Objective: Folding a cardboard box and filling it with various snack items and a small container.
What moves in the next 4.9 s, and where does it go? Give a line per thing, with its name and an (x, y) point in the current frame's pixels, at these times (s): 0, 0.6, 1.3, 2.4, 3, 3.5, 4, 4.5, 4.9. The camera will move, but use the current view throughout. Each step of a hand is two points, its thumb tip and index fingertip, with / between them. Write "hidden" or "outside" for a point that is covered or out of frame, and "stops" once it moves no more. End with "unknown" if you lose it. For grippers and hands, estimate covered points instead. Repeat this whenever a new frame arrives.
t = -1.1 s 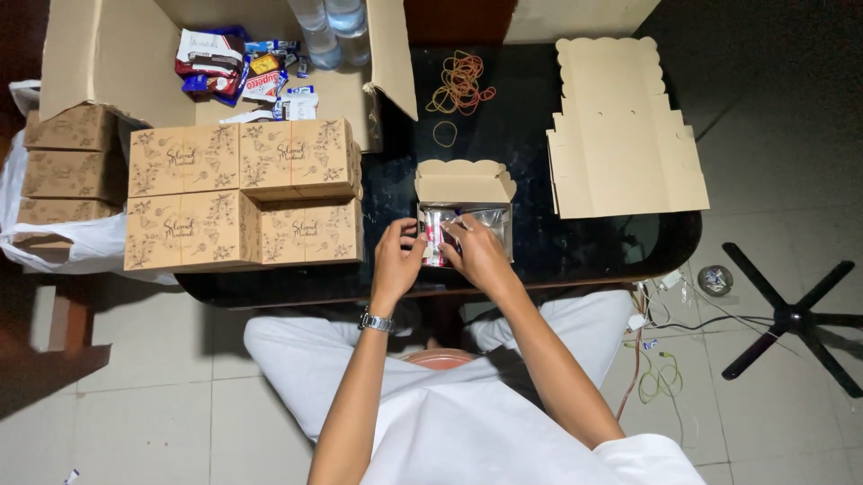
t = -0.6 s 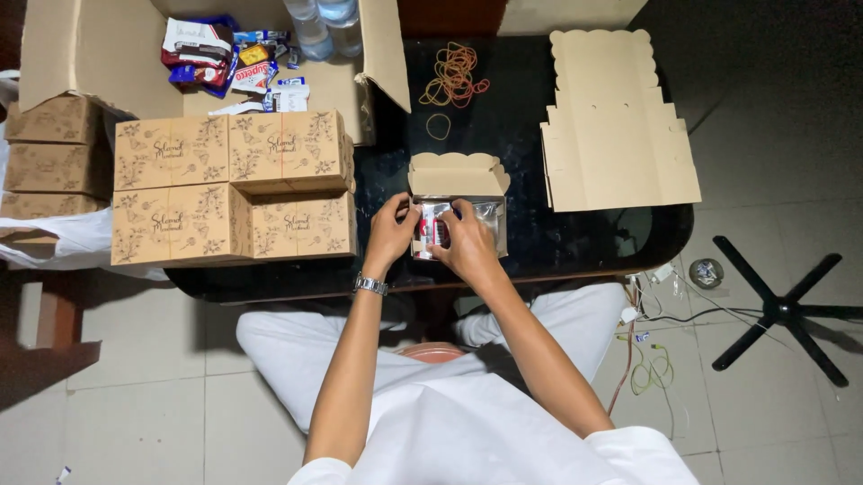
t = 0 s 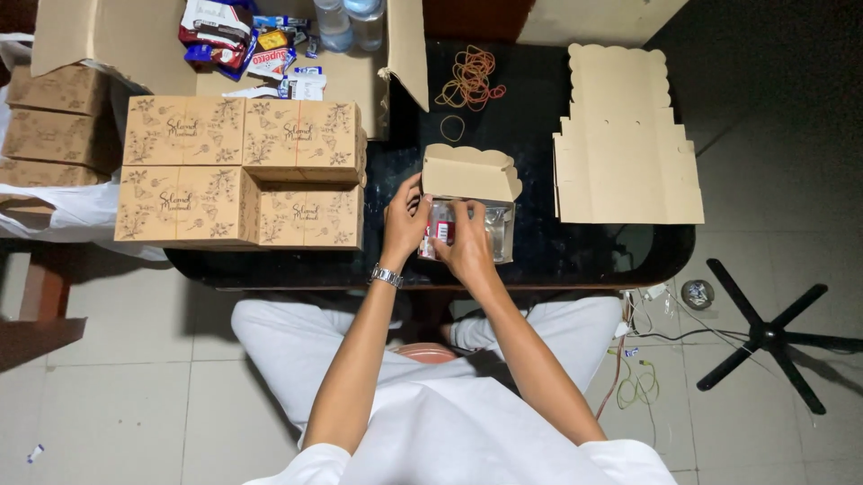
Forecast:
small printed cardboard box: (468, 218) (467, 220) (469, 216) (466, 233) (465, 238) (464, 238) (465, 237) (448, 233) (452, 233)
red and white snack packet: (438, 232) (467, 230) (438, 235) hidden hidden hidden hidden hidden hidden
left hand: (430, 197)/(424, 174) (428, 198)/(423, 174) (428, 205)/(424, 169) (428, 237)/(425, 216) (431, 248)/(416, 230) (427, 258)/(413, 236) (431, 237)/(428, 200) (489, 238)/(485, 203) (494, 248)/(489, 212)
right hand: (432, 242)/(448, 206) (479, 230)/(481, 208) (444, 234)/(447, 215) (510, 248)/(516, 235) (508, 258)/(517, 248) (505, 260)/(526, 244) (499, 247)/(508, 208) (498, 204)/(486, 200) (448, 149)/(449, 137)

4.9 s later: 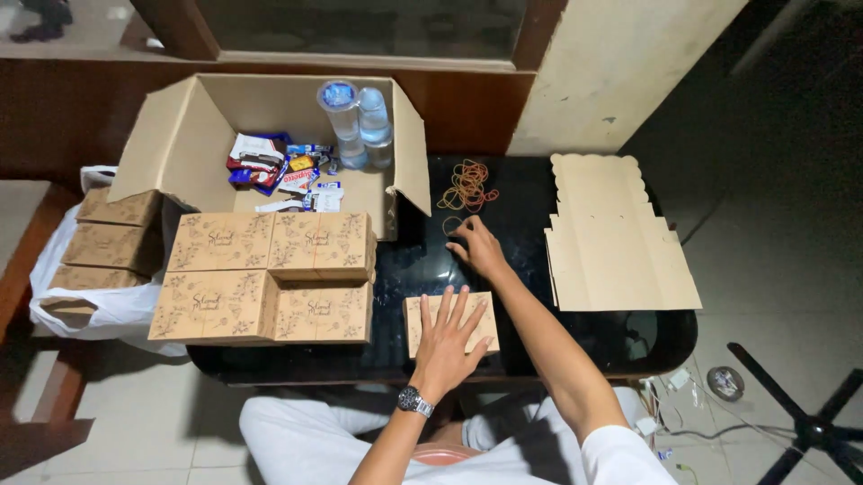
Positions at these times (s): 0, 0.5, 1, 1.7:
yellow rubber band: (452, 225) (483, 311) (530, 429) (511, 309)
left hand: (492, 337)/(486, 303) (468, 336)/(451, 294) (498, 435)/(491, 482) (486, 352)/(501, 294)
right hand: (448, 246)/(449, 236) (497, 304)/(491, 306) (588, 357)/(563, 357) (509, 311)/(503, 301)

